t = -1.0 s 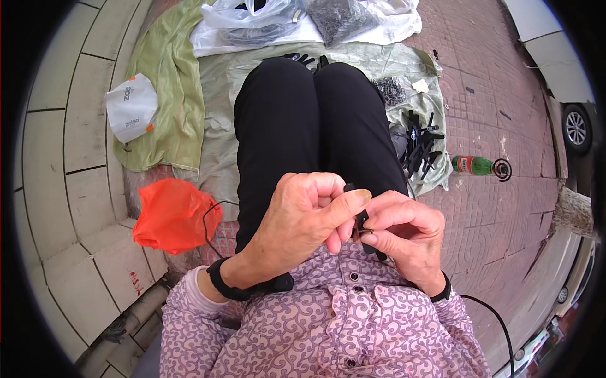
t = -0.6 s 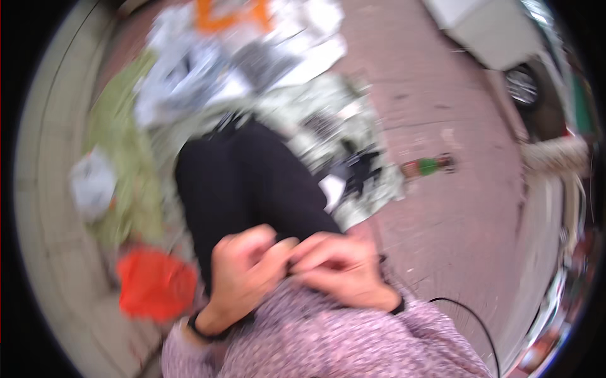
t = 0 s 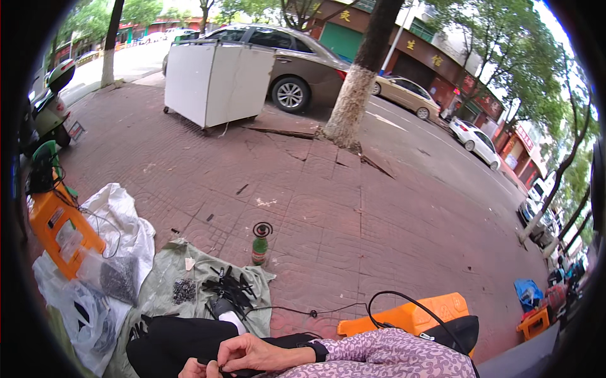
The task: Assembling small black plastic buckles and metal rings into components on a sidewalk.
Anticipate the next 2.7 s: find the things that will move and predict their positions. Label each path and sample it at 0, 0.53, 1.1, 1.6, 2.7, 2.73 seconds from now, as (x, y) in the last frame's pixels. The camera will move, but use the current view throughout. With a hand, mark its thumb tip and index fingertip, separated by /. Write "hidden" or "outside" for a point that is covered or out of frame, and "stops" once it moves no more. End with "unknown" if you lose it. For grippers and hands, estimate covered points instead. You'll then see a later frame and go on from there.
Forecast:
black strap with buckle: (217, 369) (234, 373) (229, 373) (218, 366) (217, 356) (218, 356)
left hand: (215, 361)/(215, 373) (226, 364)/(227, 377) (218, 364)/(222, 376) (210, 359)/(214, 369) (198, 350)/(211, 361) (198, 350)/(212, 361)
right hand: (227, 369)/(226, 367) (238, 368)/(233, 367) (229, 368)/(227, 366) (218, 362)/(216, 360) (226, 358)/(221, 352) (226, 358)/(222, 351)

